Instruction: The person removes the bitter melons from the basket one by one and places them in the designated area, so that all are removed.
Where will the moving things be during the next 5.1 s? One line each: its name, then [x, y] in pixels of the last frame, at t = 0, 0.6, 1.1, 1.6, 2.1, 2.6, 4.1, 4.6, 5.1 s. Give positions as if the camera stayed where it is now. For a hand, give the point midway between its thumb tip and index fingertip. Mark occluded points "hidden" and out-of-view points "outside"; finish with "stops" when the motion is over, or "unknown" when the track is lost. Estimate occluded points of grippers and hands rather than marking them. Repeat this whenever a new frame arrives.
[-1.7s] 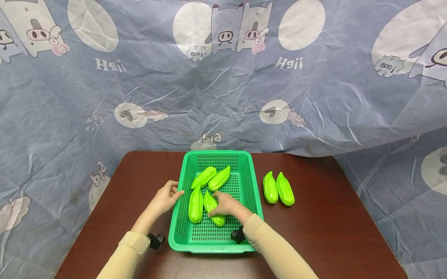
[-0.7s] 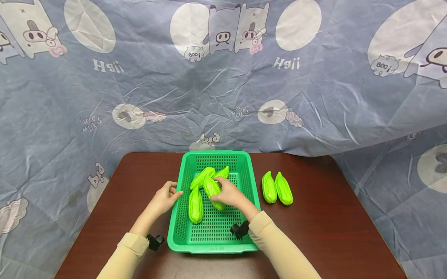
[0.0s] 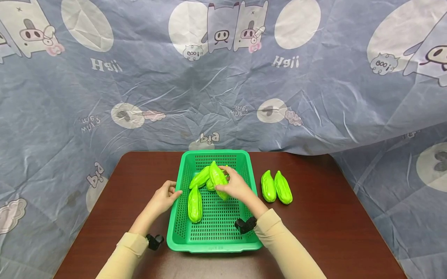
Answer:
green bitter melon: [219, 181] [230, 173] [242, 169] [254, 169] [269, 168] [283, 171] [298, 184] [297, 189] [296, 191]
right hand: [221, 177] [232, 168] [246, 164] [258, 164] [274, 163] [288, 165] [304, 182] [304, 187] [303, 188]

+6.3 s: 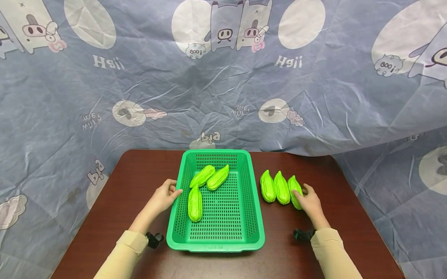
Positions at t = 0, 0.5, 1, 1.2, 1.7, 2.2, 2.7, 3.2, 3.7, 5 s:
right hand: [305, 188] [309, 177] [298, 164] [292, 160] [270, 154] [248, 156] [236, 160] [229, 165] [227, 170] [224, 175]

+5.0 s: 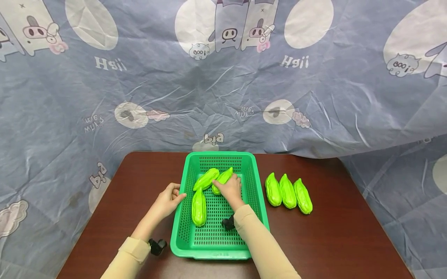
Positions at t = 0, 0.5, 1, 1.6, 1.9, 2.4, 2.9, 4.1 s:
green bitter melon: [223, 180] [223, 181] [224, 179] [223, 175] [229, 172] [242, 171] [257, 172] [279, 192]
right hand: [228, 178] [229, 180] [231, 176] [231, 172] [237, 169] [249, 167] [265, 168] [288, 189]

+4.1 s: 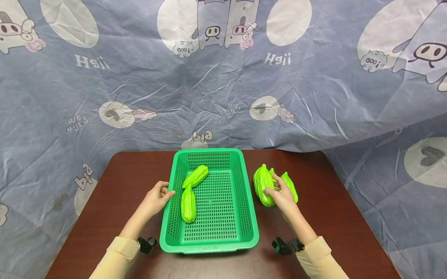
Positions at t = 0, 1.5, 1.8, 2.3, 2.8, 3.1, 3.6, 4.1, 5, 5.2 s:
green bitter melon: [265, 186] [264, 216] stops
right hand: [274, 182] [271, 212] [273, 214] [274, 215] [274, 214] [276, 210] [280, 199] [280, 190] [260, 168] [251, 167]

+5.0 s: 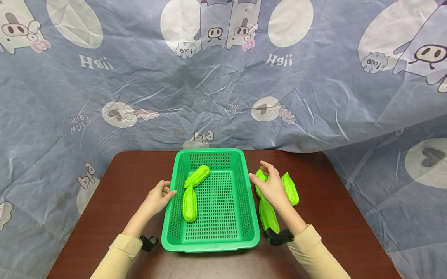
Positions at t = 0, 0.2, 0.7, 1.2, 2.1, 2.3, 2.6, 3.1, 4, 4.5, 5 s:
right hand: [261, 168] [252, 167] [231, 166] [216, 171] [199, 181] [197, 183] [196, 186] [195, 191] [194, 199] stops

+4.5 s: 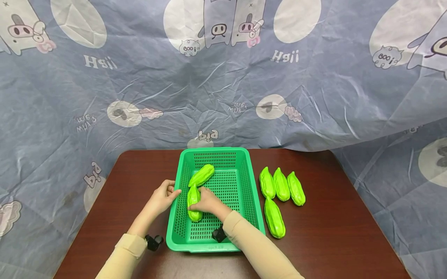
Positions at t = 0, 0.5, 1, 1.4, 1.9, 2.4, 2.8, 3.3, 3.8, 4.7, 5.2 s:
green bitter melon: [194, 204] [195, 204] [196, 201] [201, 193] [207, 184] [219, 176] [235, 173] [259, 174] [278, 177] [293, 198] [292, 209]
right hand: [198, 201] [199, 200] [200, 200] [206, 190] [212, 181] [224, 173] [240, 169] [265, 170] [284, 173] [299, 195] [298, 205]

